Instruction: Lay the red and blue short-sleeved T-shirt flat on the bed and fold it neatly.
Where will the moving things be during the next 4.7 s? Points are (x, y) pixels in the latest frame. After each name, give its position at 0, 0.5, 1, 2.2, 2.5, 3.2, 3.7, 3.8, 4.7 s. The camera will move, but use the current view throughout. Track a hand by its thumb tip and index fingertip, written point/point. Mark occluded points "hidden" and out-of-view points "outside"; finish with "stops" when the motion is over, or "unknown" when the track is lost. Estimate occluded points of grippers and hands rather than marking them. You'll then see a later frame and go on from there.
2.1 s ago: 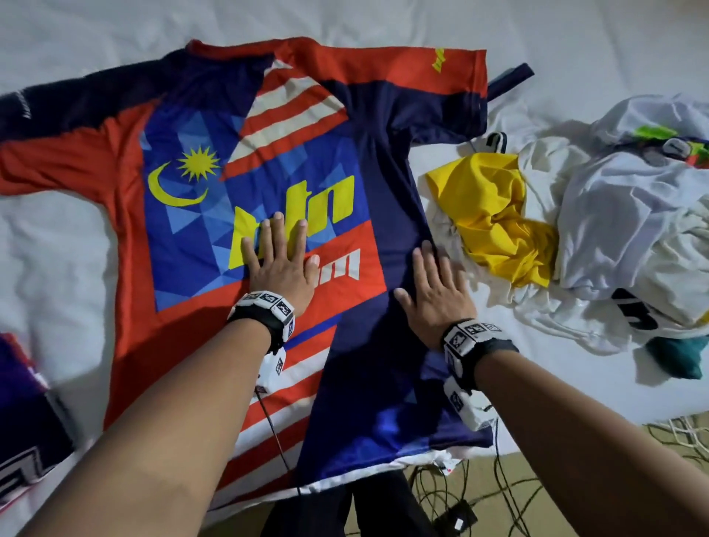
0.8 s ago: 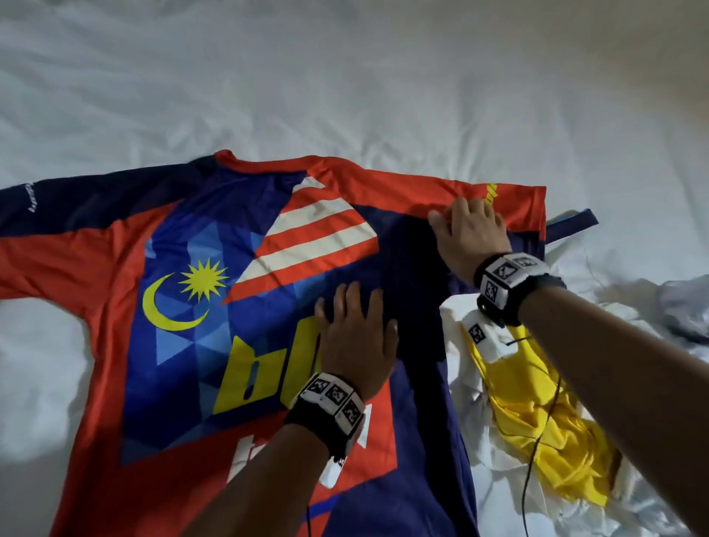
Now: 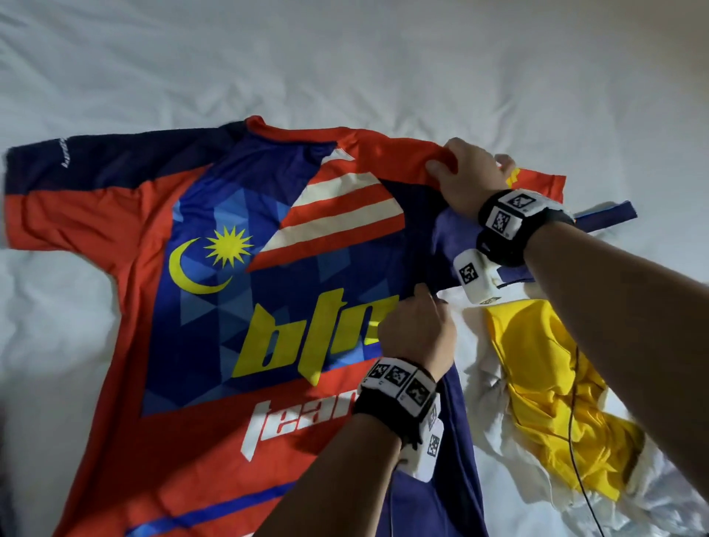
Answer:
red and blue T-shirt: (290, 332) (273, 343) (268, 343) (254, 352) stops
left hand: (432, 297)/(431, 300) (318, 307)/(314, 303) (321, 327)/(312, 334) (291, 515)/outside outside outside outside outside (282, 495)/(280, 491)
right hand: (435, 155)/(445, 164) (335, 159)/(339, 168) (354, 262)/(360, 250) outside outside outside outside outside (384, 456)/(390, 465)

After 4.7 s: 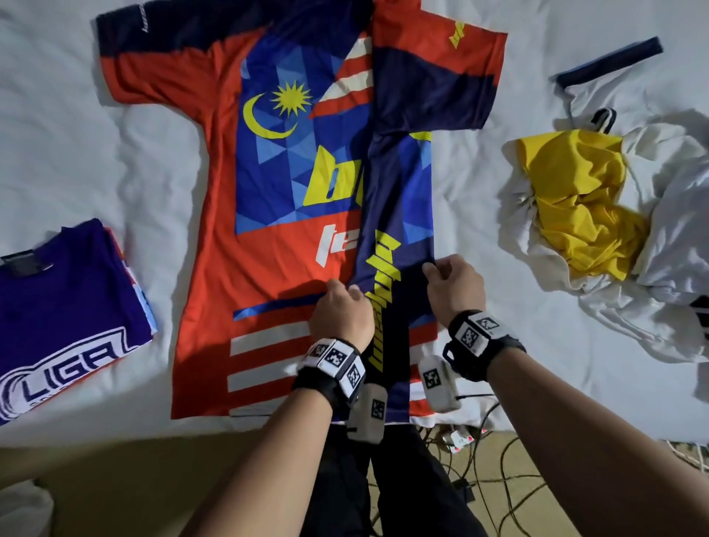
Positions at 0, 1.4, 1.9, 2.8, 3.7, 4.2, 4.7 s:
red and blue T-shirt: (318, 199) (317, 202) (317, 202) (330, 197) (346, 176) (356, 187) (337, 201)
left hand: (351, 286)/(346, 292) (381, 288)/(375, 244) (368, 329)/(354, 288) (234, 151)/(213, 153) (279, 118)/(272, 125) (345, 185)/(333, 171) (286, 291)/(279, 281)
right hand: (429, 264)/(434, 271) (404, 282)/(409, 244) (404, 306)/(416, 270) (267, 99)/(275, 70) (273, 3)/outside (307, 85)/(313, 51) (323, 206)/(329, 182)

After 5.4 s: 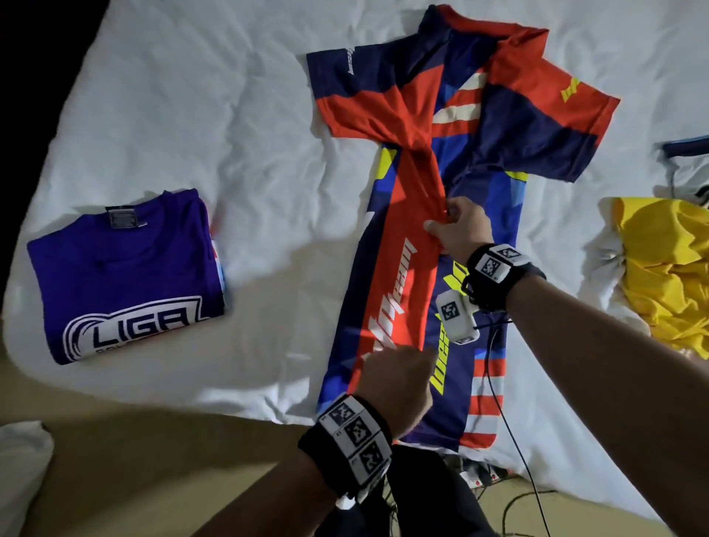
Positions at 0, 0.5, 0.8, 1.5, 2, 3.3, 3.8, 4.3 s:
red and blue T-shirt: (432, 227) (436, 220) (436, 220) (436, 220) (445, 192) (450, 201) stops
left hand: (410, 371)/(424, 360) (381, 336)/(377, 293) (379, 330)/(373, 299) (390, 225)/(390, 206) (494, 204)/(509, 183) (432, 172)/(421, 152) (433, 169)/(418, 151) (425, 175)/(415, 161)
right hand: (428, 221)/(438, 206) (402, 269)/(412, 232) (409, 275)/(433, 242) (431, 206)/(430, 187) (575, 116)/(586, 98) (509, 168)/(512, 177) (501, 168)/(521, 174) (520, 53)/(525, 67)

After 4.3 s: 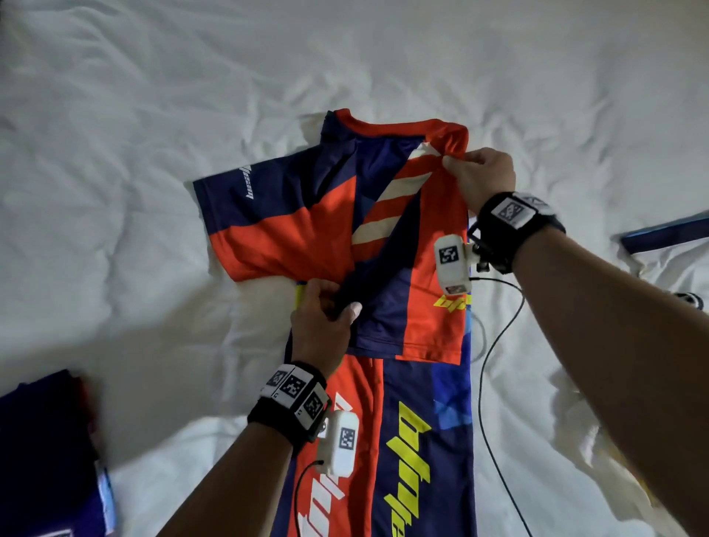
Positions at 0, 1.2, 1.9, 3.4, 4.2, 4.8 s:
red and blue T-shirt: (382, 338) (385, 341) (386, 315) (378, 341) (368, 344) (374, 336)
left hand: (356, 305)/(340, 293) (375, 337)/(360, 289) (235, 203)/(237, 169) (304, 292)/(304, 310) (312, 276)/(294, 304) (349, 314)/(338, 262)
right hand: (443, 154)/(453, 164) (404, 330)/(424, 287) (270, 290)/(270, 274) (410, 319)/(414, 316) (373, 313)/(415, 270) (368, 309)/(400, 272)

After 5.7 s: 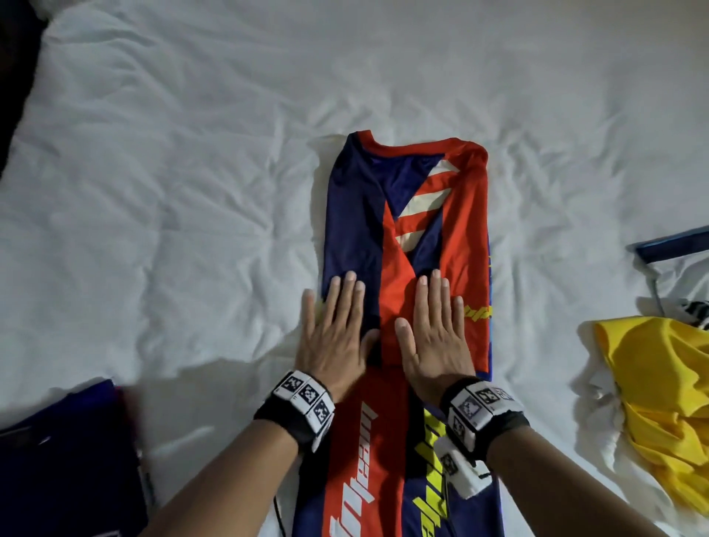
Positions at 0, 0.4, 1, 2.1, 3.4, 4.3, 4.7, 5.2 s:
red and blue T-shirt: (393, 343) (393, 343) (403, 357) (408, 337) (406, 280) stops
left hand: (372, 329)/(353, 285) (368, 352)/(355, 307) outside (357, 414)/(354, 423) (389, 305)/(390, 270) (393, 351)/(384, 306) (346, 354)/(329, 315) (370, 413)/(357, 357)
right hand: (405, 320)/(426, 282) (432, 351)/(448, 311) outside (466, 425)/(460, 403) (415, 310)/(421, 267) (406, 352)/(416, 307) (438, 362)/(454, 322) (440, 402)/(465, 354)

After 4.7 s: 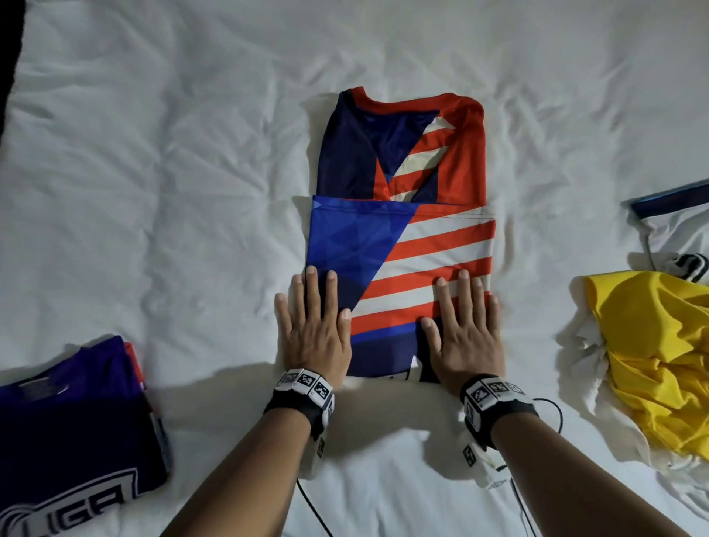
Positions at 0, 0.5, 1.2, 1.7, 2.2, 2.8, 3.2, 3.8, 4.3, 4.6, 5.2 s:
red and blue T-shirt: (399, 238) (399, 238) (397, 266) (396, 377) (399, 322) (399, 294) (397, 291) (399, 291) (399, 291) (399, 291) (387, 288)
left hand: (342, 312)/(325, 276) (364, 365)/(352, 314) (341, 382)/(353, 347) (346, 473)/(328, 491) (326, 274)/(325, 275) (331, 216)/(327, 217) (310, 214)/(307, 215) (371, 272)/(364, 235) (352, 314)/(334, 278) (383, 299)/(374, 285) (477, 301)/(472, 298)
right hand: (431, 319)/(447, 281) (432, 355)/(457, 311) (447, 409)/(430, 373) (450, 473)/(441, 454) (463, 289)/(461, 288) (468, 230)/(470, 243) (476, 229)/(491, 230) (418, 279)/(436, 242) (414, 326)/(431, 288) (480, 332)/(495, 313) (466, 349)/(487, 370)

